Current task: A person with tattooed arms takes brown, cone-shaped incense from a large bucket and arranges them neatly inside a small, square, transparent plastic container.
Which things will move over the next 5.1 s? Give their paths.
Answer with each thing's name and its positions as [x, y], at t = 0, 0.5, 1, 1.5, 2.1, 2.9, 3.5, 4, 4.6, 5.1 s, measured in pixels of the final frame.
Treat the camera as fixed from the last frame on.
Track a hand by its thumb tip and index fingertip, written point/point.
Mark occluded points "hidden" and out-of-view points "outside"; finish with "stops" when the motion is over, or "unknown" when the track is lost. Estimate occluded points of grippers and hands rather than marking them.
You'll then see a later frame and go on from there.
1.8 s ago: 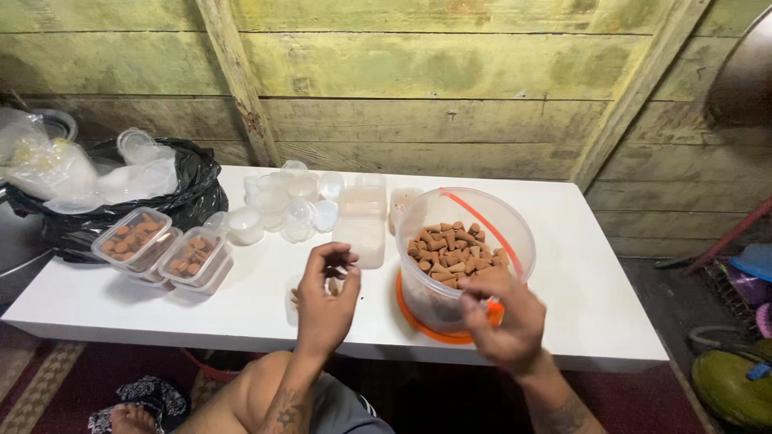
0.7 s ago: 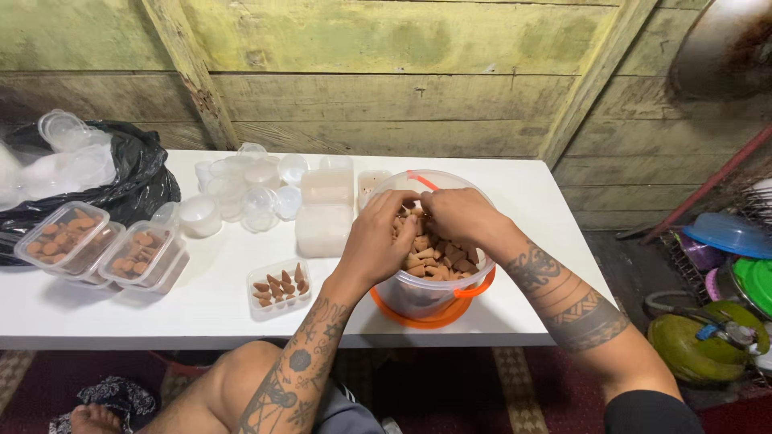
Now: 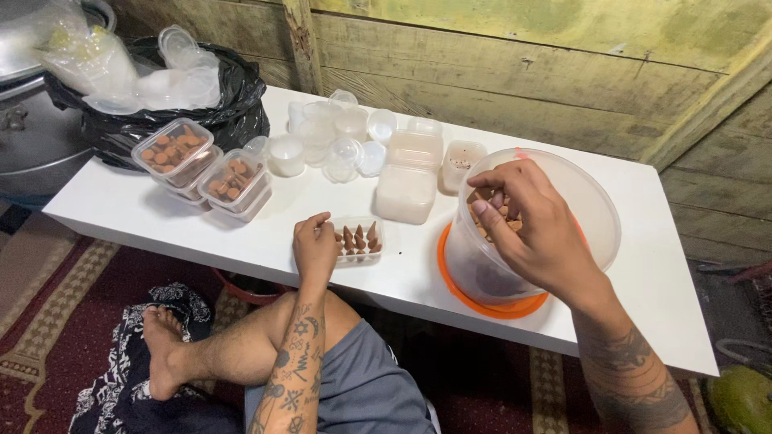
brown incense cone: [485, 193] [365, 237] [349, 240] [347, 237] hidden hidden hidden hidden hidden hidden
brown incense cone: hidden hidden hidden hidden hidden hidden hidden [376, 180] [356, 227] [359, 232]
left hand: [327, 226]/[331, 217] [340, 239]/[341, 222] [334, 238]/[340, 225] [334, 241]/[341, 234] [384, 226]/[383, 213] [502, 201]/[504, 189] [516, 199]/[506, 191] [377, 183]/[379, 177] [349, 229]/[353, 221] [359, 237]/[358, 219]
right hand: [476, 203]/[470, 182] [363, 242]/[357, 230] [349, 242]/[348, 234] [362, 239]/[357, 234] [478, 257]/[473, 241] [540, 224]/[531, 214] [537, 226]/[535, 214] [534, 242]/[540, 232] [383, 242]/[378, 231] [381, 246]/[373, 236]

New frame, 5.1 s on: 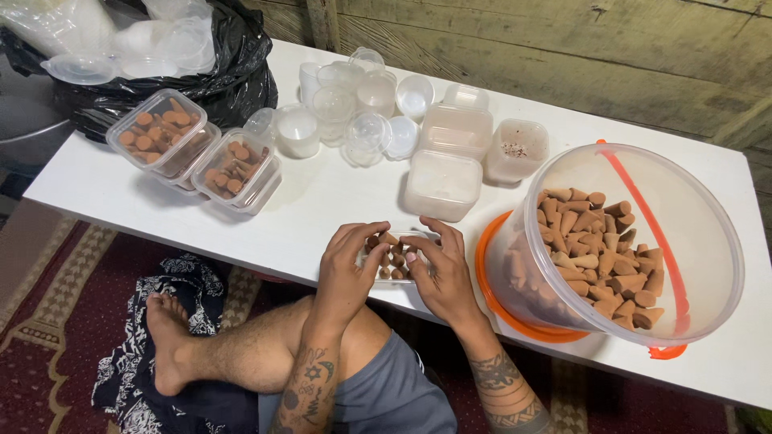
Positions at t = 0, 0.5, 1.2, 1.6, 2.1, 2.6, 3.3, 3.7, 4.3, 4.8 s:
brown incense cone: hidden hidden hidden hidden hidden hidden hidden hidden [633, 213] [608, 196]
left hand: [387, 244]/[387, 222] [391, 245]/[399, 220] [394, 263]/[393, 236] [372, 260]/[383, 238] [386, 253]/[391, 241] [498, 315]/[482, 325] [683, 263]/[692, 252] [641, 230]/[631, 225] [525, 193]/[543, 189] [379, 222]/[404, 213]
right hand: [412, 253]/[402, 239] [414, 254]/[406, 238] [412, 256]/[404, 239] [414, 253]/[407, 232] [424, 248]/[425, 234] [502, 428]/[493, 398] [634, 249]/[614, 229] [613, 229]/[586, 218] [636, 216]/[621, 193] [621, 216]/[635, 187]

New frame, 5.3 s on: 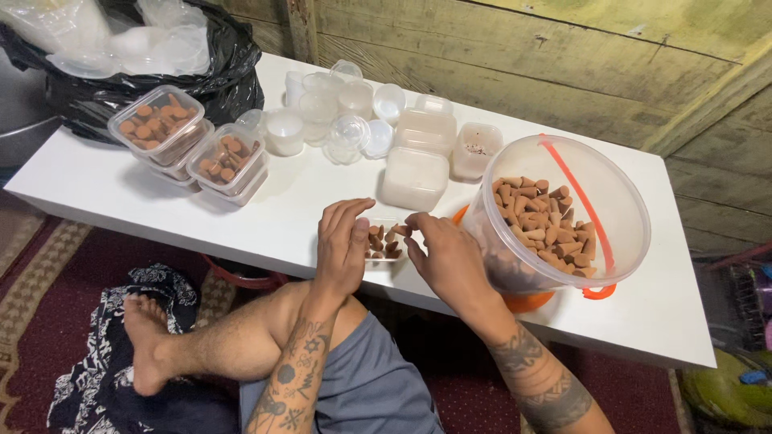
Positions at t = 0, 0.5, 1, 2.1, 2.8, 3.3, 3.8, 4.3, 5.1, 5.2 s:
left hand: [361, 218]/[374, 202] [346, 227]/[341, 201] [341, 227]/[340, 203] [336, 226]/[345, 205] [342, 224]/[350, 205] [366, 223]/[359, 204] [551, 214]/[560, 193] [505, 208]/[503, 210] [546, 191]/[531, 192] [551, 197]/[535, 190]
right hand: [411, 242]/[409, 230] [400, 240]/[396, 233] [395, 236]/[393, 232] [393, 250]/[391, 223] [385, 253]/[391, 223] [424, 267]/[431, 232] [586, 232]/[604, 202] [591, 211]/[589, 191] [615, 199]/[622, 179] [639, 203]/[651, 187]

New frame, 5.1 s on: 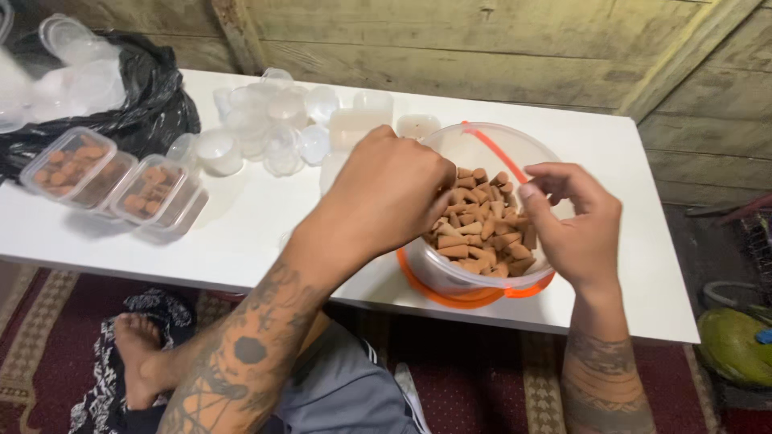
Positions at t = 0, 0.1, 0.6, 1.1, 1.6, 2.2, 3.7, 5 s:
brown incense cone: hidden [421, 200] [284, 244] [283, 257] [281, 259] [285, 257] hidden hidden
left hand: [442, 192]/[432, 194] [420, 206]/[413, 198] [277, 249]/[280, 238] [278, 260]/[281, 251] [270, 258]/[276, 244] [269, 265]/[275, 246] [267, 268]/[278, 247] [270, 274]/[277, 249]
right hand: [525, 189]/[528, 167] [544, 193]/[553, 174] [294, 267]/[299, 227] [284, 269]/[289, 247] [289, 269]/[287, 259] [296, 258]/[287, 252] [312, 270]/[293, 256] [303, 270]/[291, 254]

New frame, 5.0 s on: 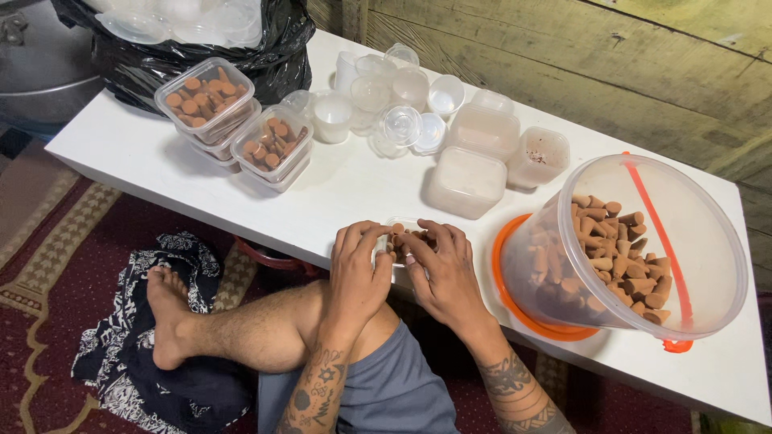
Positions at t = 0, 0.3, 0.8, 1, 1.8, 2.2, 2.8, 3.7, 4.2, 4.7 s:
brown incense cone: hidden hidden hidden hidden hidden hidden [512, 191] [403, 253] stops
left hand: [381, 256]/[392, 231] [380, 253]/[391, 230] [404, 238]/[411, 225] [442, 245]/[440, 235] [574, 210]/[567, 213] [562, 224]/[566, 212] [513, 203]/[522, 185] [407, 259]/[405, 243] [406, 266]/[406, 253] [395, 269]/[402, 266]
right hand: [413, 259]/[401, 239] [411, 260]/[401, 241] [480, 285]/[480, 254] [561, 345]/[571, 314] [707, 308]/[683, 284] [695, 308]/[674, 286] [649, 373]/[669, 360] [435, 271]/[436, 238] [439, 268]/[439, 239] [439, 265]/[440, 239]

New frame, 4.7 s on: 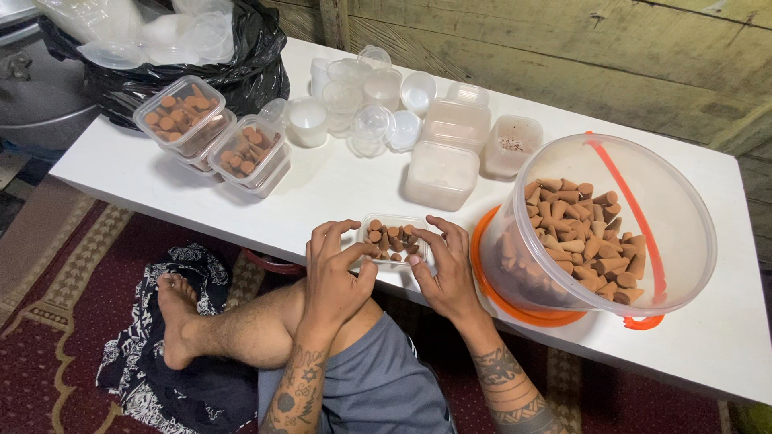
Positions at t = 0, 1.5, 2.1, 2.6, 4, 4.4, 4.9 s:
brown incense cone: hidden hidden hidden [460, 218] [384, 264] [382, 260] [380, 259]
left hand: [367, 262]/[375, 259] [596, 208]/[597, 202] [602, 215]/[604, 211] [455, 221]/[458, 213] [365, 252]/[365, 239] stops
right hand: [411, 256]/[412, 231] [668, 270]/[647, 253] [664, 272]/[646, 261] [523, 358]/[535, 336] [388, 272]/[390, 264] [388, 272]/[385, 257] [389, 280]/[390, 254]

